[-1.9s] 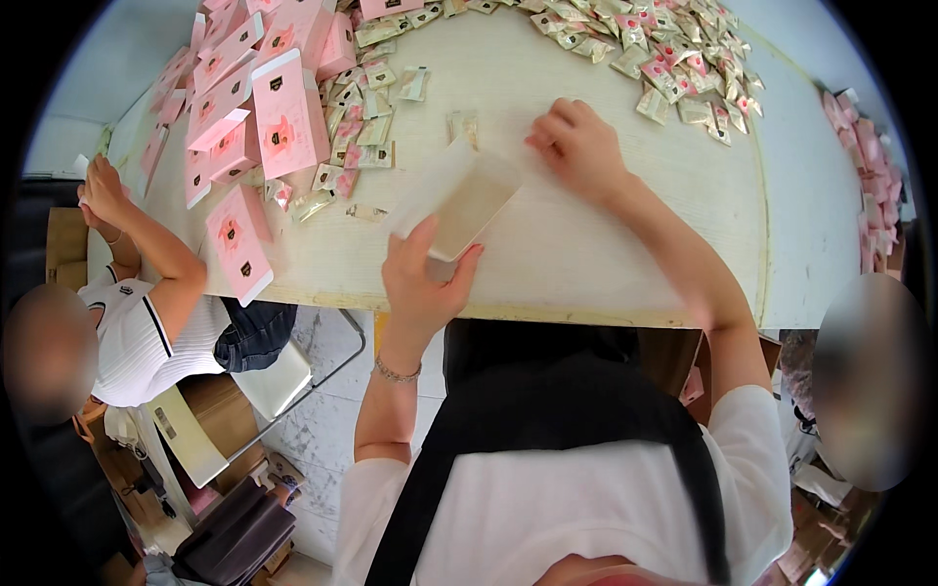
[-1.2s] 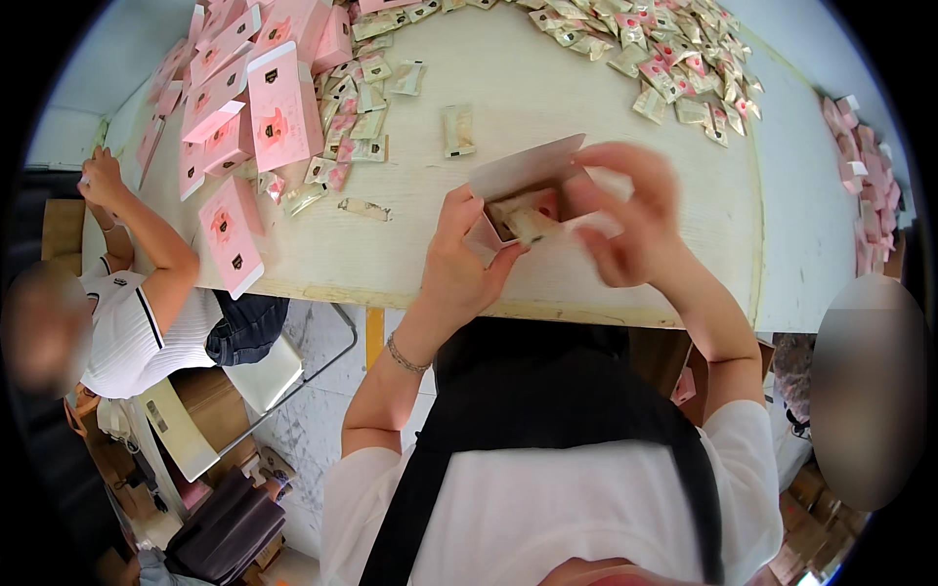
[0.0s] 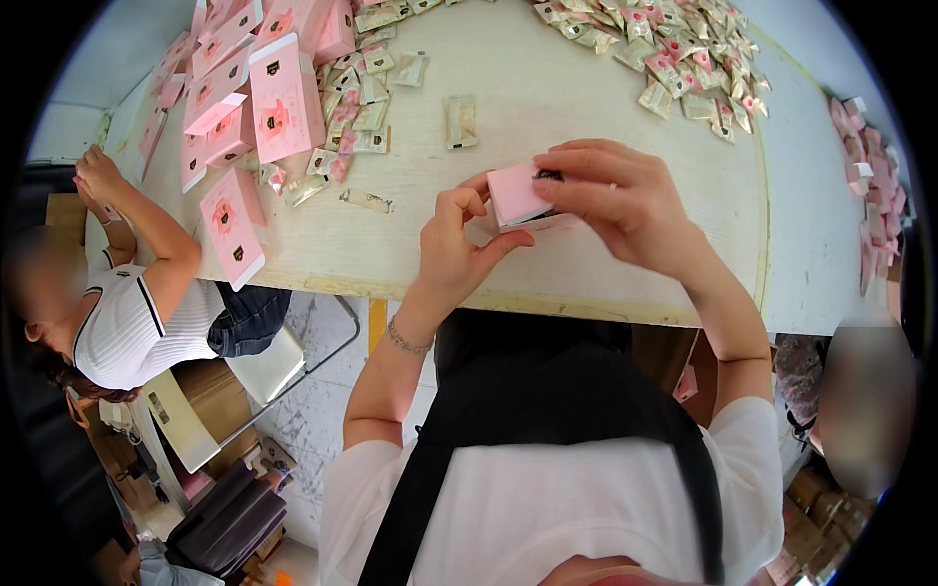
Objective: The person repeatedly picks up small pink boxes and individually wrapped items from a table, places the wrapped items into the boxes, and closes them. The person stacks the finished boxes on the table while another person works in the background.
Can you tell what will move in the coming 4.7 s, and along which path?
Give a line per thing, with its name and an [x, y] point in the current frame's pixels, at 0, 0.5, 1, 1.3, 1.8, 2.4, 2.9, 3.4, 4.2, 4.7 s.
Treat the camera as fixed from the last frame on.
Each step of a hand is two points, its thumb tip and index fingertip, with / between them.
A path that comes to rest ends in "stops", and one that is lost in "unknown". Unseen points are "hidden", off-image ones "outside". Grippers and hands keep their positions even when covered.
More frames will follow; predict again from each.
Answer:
pink tea box: [531, 196] [559, 199] hidden hidden hidden hidden hidden hidden hidden hidden
pink tea box: [295, 22] [295, 22] [289, 114] [358, 197] [306, 241] [298, 250] [329, 232] [506, 200] [567, 210] [550, 215]
handful of wrapped sachets: hidden hidden hidden [603, 42] [534, 175] [451, 131] [523, 166] [590, 204] [560, 218] hidden
left hand: [530, 237]/[480, 209] [417, 154]/[369, 114] [278, 158]/[258, 118] [402, 244]/[329, 203] [383, 281]/[304, 260] [380, 282]/[302, 263] [398, 277]/[318, 242] [496, 250]/[465, 200] [536, 247]/[535, 205] [534, 246]/[488, 204]
right hand: [571, 203]/[542, 183] [575, 225]/[550, 201] [743, 278]/[756, 253] [576, 77]/[588, 37] [521, 184]/[499, 148] [461, 160]/[423, 141] [541, 211]/[511, 172] [554, 218]/[569, 204] [575, 218]/[549, 156] [566, 241]/[549, 210]

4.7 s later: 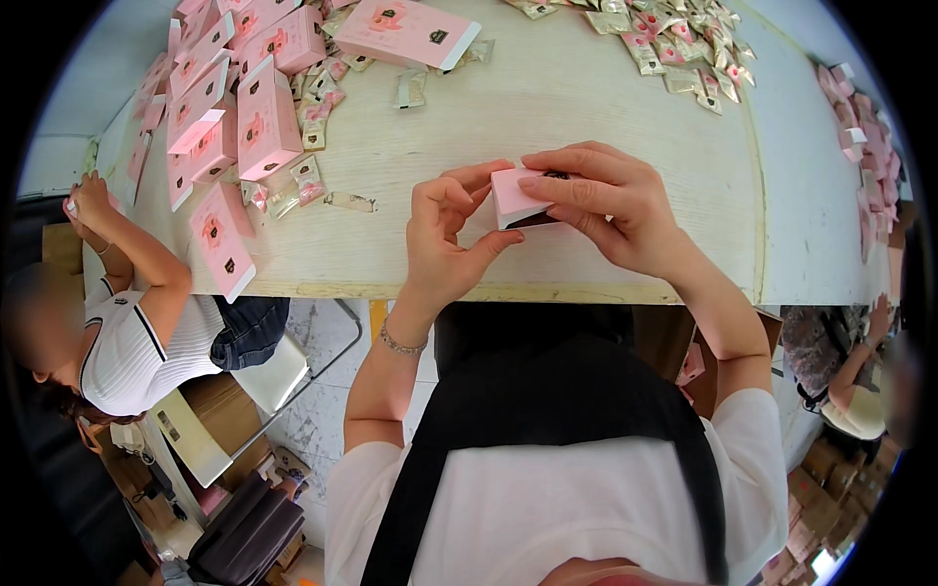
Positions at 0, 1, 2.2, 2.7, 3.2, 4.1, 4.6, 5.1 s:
pink tea box: [407, 32] [367, 69] [424, 194] [528, 157] [542, 168] [523, 197] [523, 188] [732, 392]
pink tea box: [268, 122] [268, 122] [268, 122] [268, 122] [268, 122] [268, 122] [268, 122] [258, 96]
handful of wrapped sachets: hidden hidden [482, 79] [525, 165] [528, 188] hidden hidden hidden
left hand: [521, 232]/[470, 194] [386, 143]/[371, 49] [433, 235]/[393, 201] [540, 228]/[510, 195] [528, 226]/[480, 175] [518, 225]/[465, 172] [519, 220]/[479, 154] [281, 114]/[227, 99]
right hand: [553, 225]/[532, 194] [739, 213]/[750, 191] [467, 91]/[463, 69] [496, 206]/[511, 170] [524, 248]/[524, 197] [533, 233]/[519, 197] [544, 223]/[520, 196] [761, 344]/[769, 332]

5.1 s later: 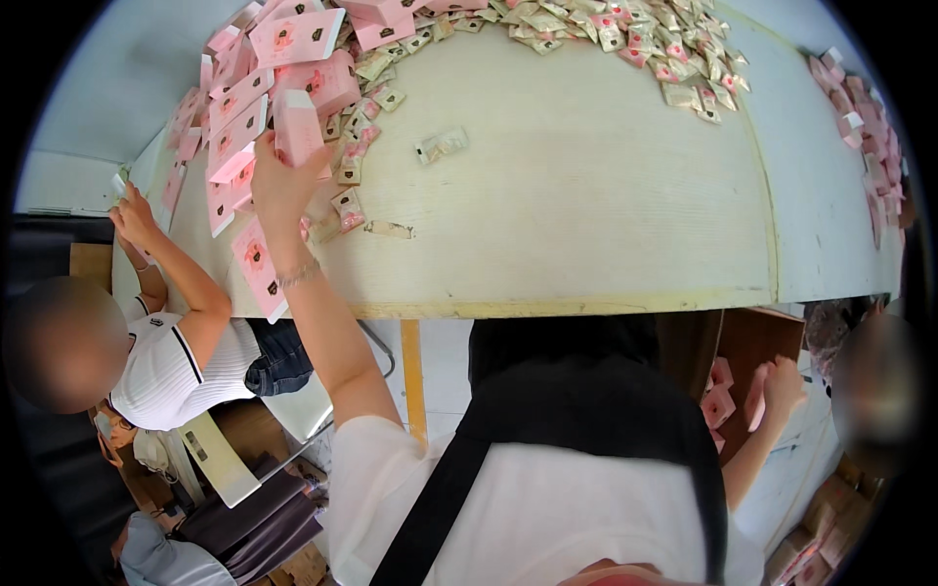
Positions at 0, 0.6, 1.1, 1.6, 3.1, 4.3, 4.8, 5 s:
pink tea box: [298, 132] [335, 208] [357, 135] [372, 156] [438, 240] [588, 222] [586, 232] [577, 229]
handful of wrapped sachets: hidden hidden hidden [552, 27] [580, 179] [576, 232] hidden hidden
left hand: [320, 149]/[267, 134] [389, 236]/[343, 195] [404, 177]/[374, 138] [446, 179]/[427, 164] [482, 264]/[367, 248] [574, 269]/[544, 221] [571, 262]/[523, 210] [570, 260]/[527, 208]
right hand: [785, 343]/[791, 330] [393, 30]/[375, 18] [374, 54]/[375, 61] [533, 29]/[533, 14] [586, 208]/[576, 152] [658, 220]/[667, 164] [608, 272]/[591, 226] [587, 262]/[576, 223]

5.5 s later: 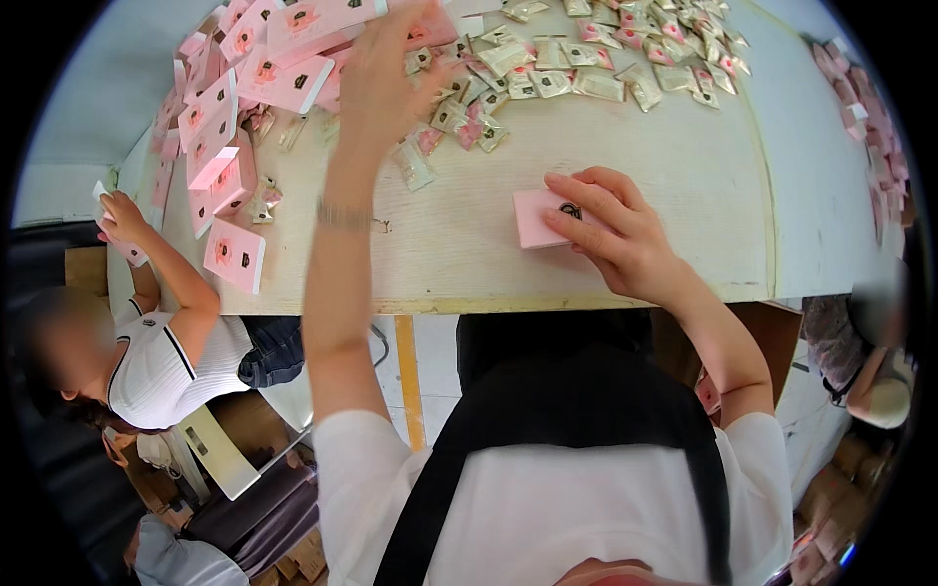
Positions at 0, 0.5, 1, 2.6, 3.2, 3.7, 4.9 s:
pink tea box: [319, 21] outside [385, 248] [407, 237] [573, 196] [559, 217] [788, 310]
handful of wrapped sachets: hidden hidden [554, 139] [557, 207] [572, 187] [558, 221] hidden
left hand: [457, 84]/[429, 21] [403, 1]/outside [421, 267]/[308, 270] [440, 269]/[372, 253] [556, 246]/[536, 225] [537, 254]/[528, 214] [337, 27]/outside
right hand: [578, 243]/[555, 214] [769, 298]/[774, 280] [535, 204]/[522, 153] [529, 219]/[533, 199] [542, 253]/[548, 203] [596, 210]/[555, 175] [796, 302]/[802, 280]

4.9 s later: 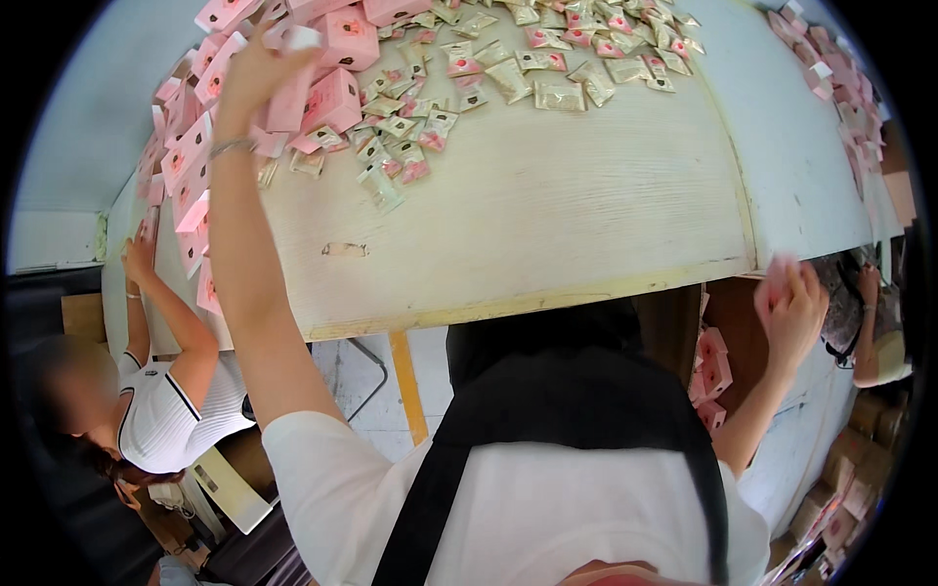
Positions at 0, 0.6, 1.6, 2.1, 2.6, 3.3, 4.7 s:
pink tea box: [293, 81] [409, 234] [447, 223] [535, 203] [508, 202] [507, 230] hidden
handful of wrapped sachets: [566, 94] [560, 123] [558, 145] [529, 220] [509, 224] hidden hidden
left hand: [313, 51]/[282, 26] [399, 296]/[345, 185] [476, 269]/[446, 241] [531, 259]/[499, 228] [528, 261]/[489, 224] [519, 254]/[459, 228] [359, 74]/[359, 47]
right hand: [785, 281]/[788, 258] [547, 155]/[540, 113] [559, 130]/[562, 144] [514, 251]/[514, 224] [545, 243]/[539, 208] [534, 273]/[512, 231] [476, 69]/[471, 41]

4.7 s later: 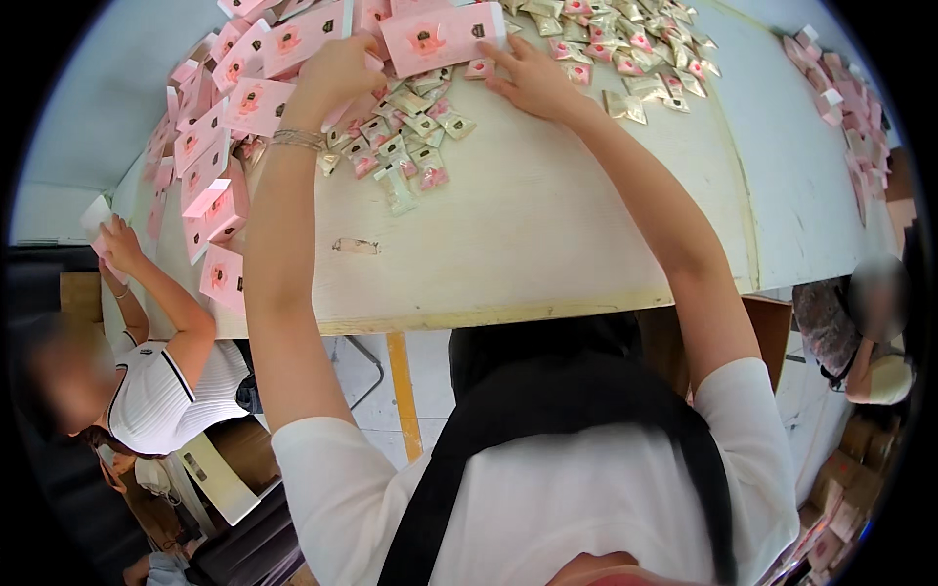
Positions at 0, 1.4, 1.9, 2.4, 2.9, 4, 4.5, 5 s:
pink tea box: [352, 100] [386, 253] [499, 207] [525, 206] [524, 213] [508, 234] [764, 286] hidden
pink tea box: hidden hidden hidden hidden hidden hidden [376, 29] [384, 141]
handful of wrapped sachets: [498, 67] [485, 181] [543, 206] [518, 230] [520, 240] hidden hidden hidden
left hand: [372, 77]/[373, 50] [382, 258]/[377, 227] [525, 236]/[487, 195] [524, 247]/[497, 225] [537, 255]/[503, 238] [533, 265]/[472, 236] [411, 67]/[426, 13] [395, 175]/[371, 98]
right hand: [490, 79]/[485, 49] [487, 213]/[470, 181] [532, 200]/[524, 169] [475, 269]/[498, 221] [524, 263]/[530, 229] [542, 258]/[507, 233] [757, 299]/[756, 272] [559, 112]/[558, 77]

